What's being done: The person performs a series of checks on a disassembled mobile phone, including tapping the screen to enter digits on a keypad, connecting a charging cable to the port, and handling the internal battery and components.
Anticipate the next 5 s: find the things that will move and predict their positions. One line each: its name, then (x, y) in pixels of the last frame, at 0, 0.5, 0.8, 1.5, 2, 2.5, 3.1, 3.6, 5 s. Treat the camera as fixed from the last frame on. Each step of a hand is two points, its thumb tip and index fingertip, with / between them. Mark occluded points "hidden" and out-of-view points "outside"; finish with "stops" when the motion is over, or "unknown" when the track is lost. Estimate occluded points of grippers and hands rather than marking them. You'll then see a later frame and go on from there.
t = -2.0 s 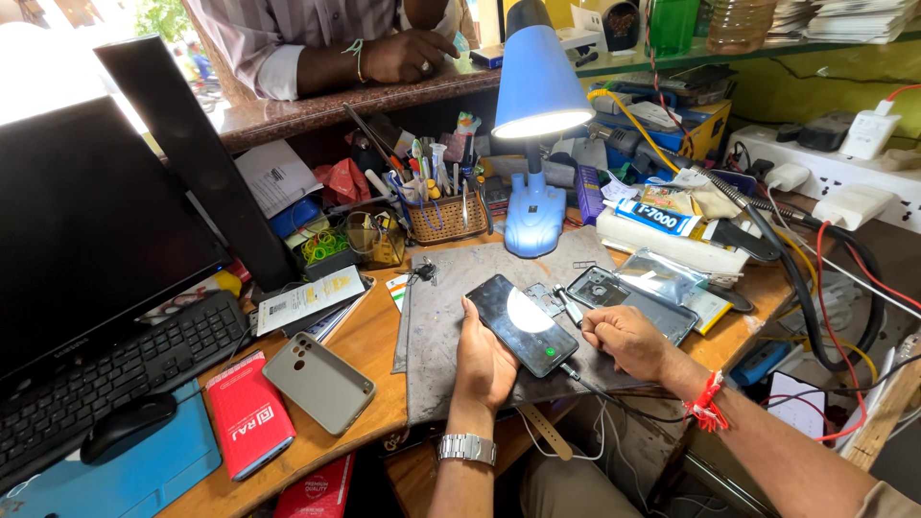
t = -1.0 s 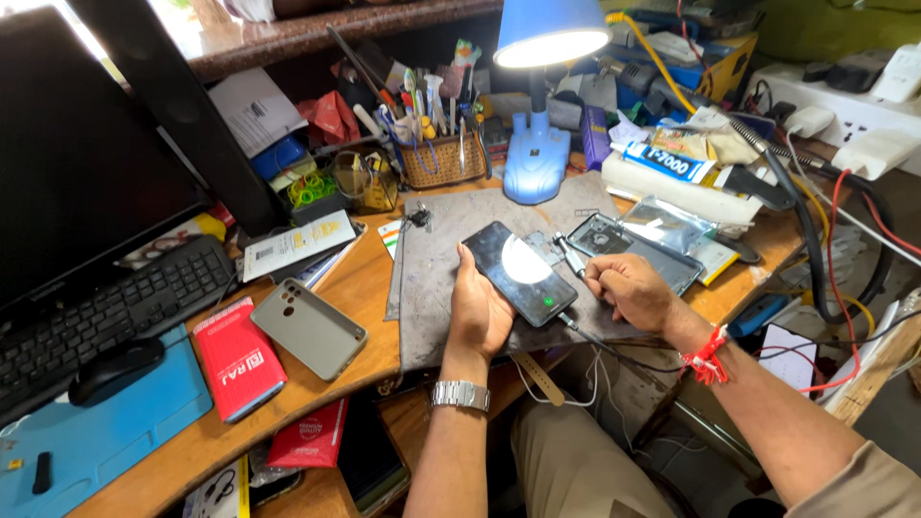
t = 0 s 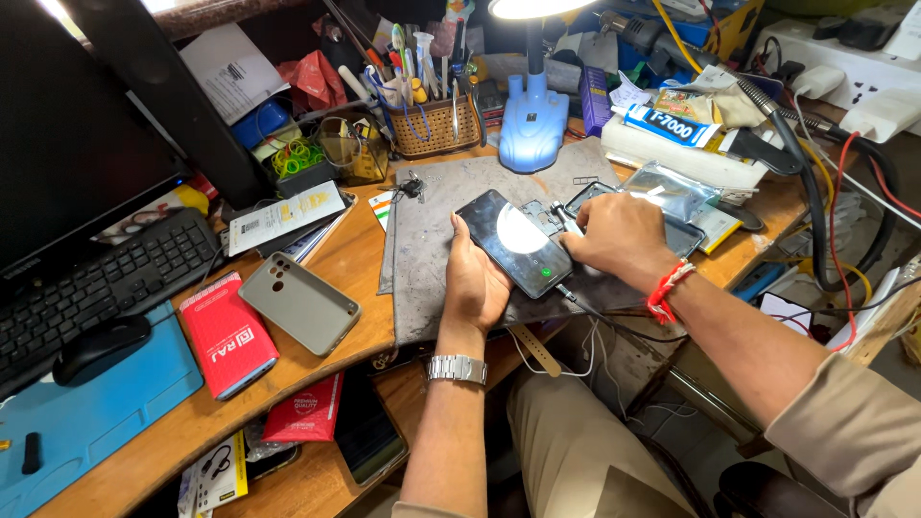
small silver screwdriver: (567, 220) (596, 136) (597, 162) stops
clear plastic pouch: (669, 190) (672, 193) (674, 195) (679, 199) (722, 145) (703, 88) (671, 106) stops
dark teal phone back panel: (655, 223) (655, 223) (655, 223) (655, 223) (655, 223) (655, 223) (655, 223) (655, 223) (641, 203)
right hand: (569, 237)/(584, 230) (611, 151)/(615, 144) (606, 153)/(612, 149) (689, 236)/(717, 181) (722, 186)/(767, 144) (708, 122)/(733, 76) (670, 120)/(685, 103) (638, 159)/(663, 129) (609, 241)/(612, 234)

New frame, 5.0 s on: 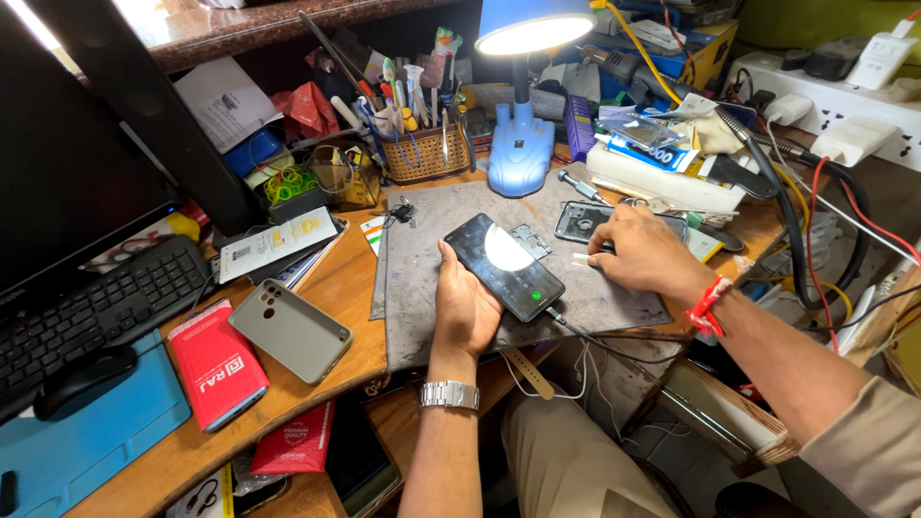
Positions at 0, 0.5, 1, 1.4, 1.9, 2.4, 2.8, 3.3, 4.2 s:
small translucent strip: (581, 259) (539, 219) hidden hidden hidden hidden (482, 205) stops
right hand: (592, 264)/(596, 256) (549, 211)/(552, 210) (487, 187)/(488, 180) (467, 185)/(458, 187) (461, 186)/(460, 187) (534, 178)/(534, 176) (618, 336)/(622, 338) (580, 463)/(583, 466) (577, 483)/(587, 482)

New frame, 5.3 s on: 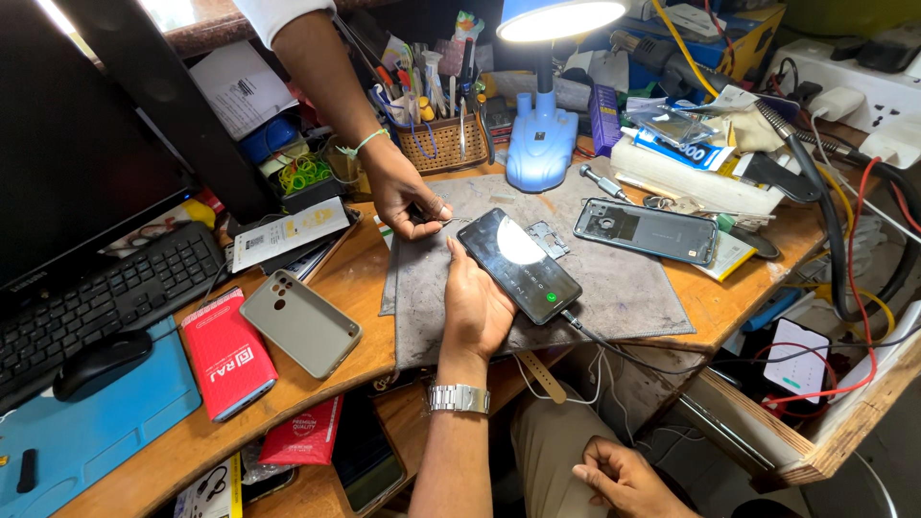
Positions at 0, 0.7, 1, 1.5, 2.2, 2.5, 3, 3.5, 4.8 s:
black smartphone with lit screen: (518, 265) (519, 265) (519, 264) (520, 264) (544, 323) (534, 289) (525, 258) (520, 282) (516, 278)
left hand: (447, 237)/(503, 223) (448, 237)/(502, 221) (448, 236)/(502, 220) (447, 236)/(503, 221) (477, 291)/(514, 263) (466, 272)/(519, 251) (449, 223)/(511, 207) (445, 251)/(501, 233) (442, 256)/(500, 234)

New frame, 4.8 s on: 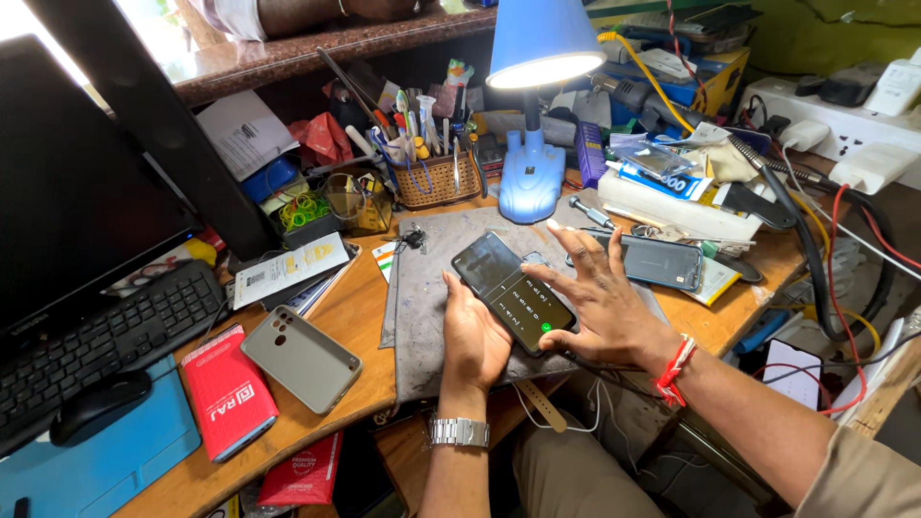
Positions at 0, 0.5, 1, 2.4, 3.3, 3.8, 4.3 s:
right hand: (538, 349)/(527, 268) (552, 231)/(540, 202) (531, 255)/(524, 209) (533, 298)/(516, 205) (532, 297)/(509, 211) (527, 279)/(515, 203) (521, 264)/(523, 204)

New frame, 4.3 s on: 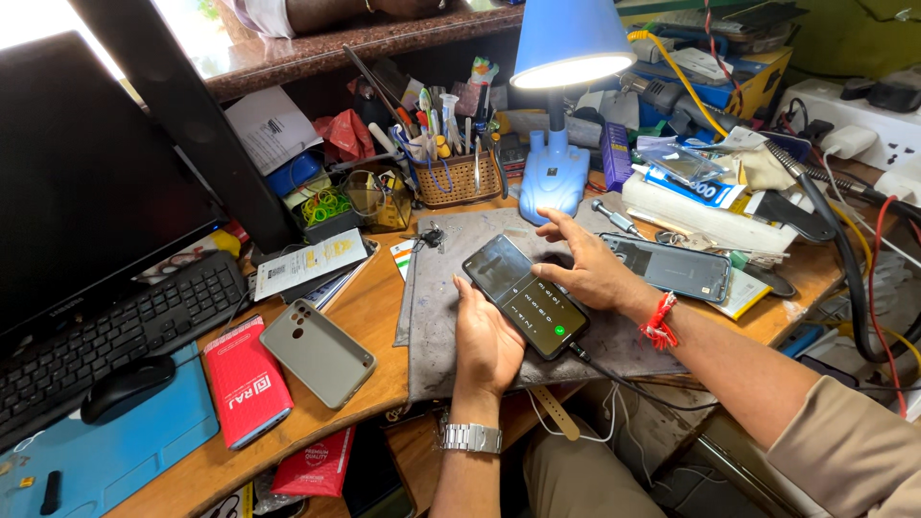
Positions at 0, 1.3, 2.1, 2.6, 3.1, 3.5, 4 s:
left hand: (455, 276)/(504, 252) (452, 276)/(505, 254) (452, 277)/(502, 252) (452, 277)/(504, 253) (451, 277)/(500, 253) (446, 281)/(496, 254) (481, 278)/(491, 261)
right hand: (537, 270)/(542, 209) (558, 328)/(527, 226) (564, 343)/(523, 236) (557, 320)/(529, 218) (552, 259)/(539, 239) (560, 306)/(522, 233) (536, 271)/(528, 281)

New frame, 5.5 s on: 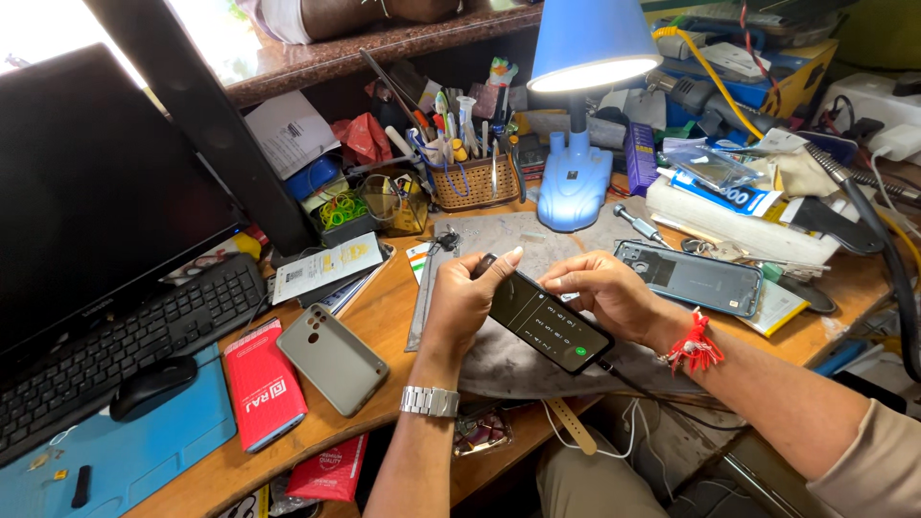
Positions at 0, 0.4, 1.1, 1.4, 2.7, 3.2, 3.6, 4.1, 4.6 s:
left hand: (516, 254)/(511, 279) (518, 256)/(510, 281) (523, 256)/(513, 283) (524, 257)/(515, 282) (512, 265)/(505, 280) (510, 287)/(502, 300) (512, 285)/(500, 302) (518, 288)/(506, 302) (520, 291)/(507, 305)
right hand: (557, 283)/(539, 290) (554, 283)/(541, 293) (554, 283)/(546, 297) (559, 282)/(549, 296) (553, 326)/(555, 317) (554, 315)/(540, 313) (543, 304)/(539, 315) (547, 306)/(553, 317) (551, 310)/(548, 319)

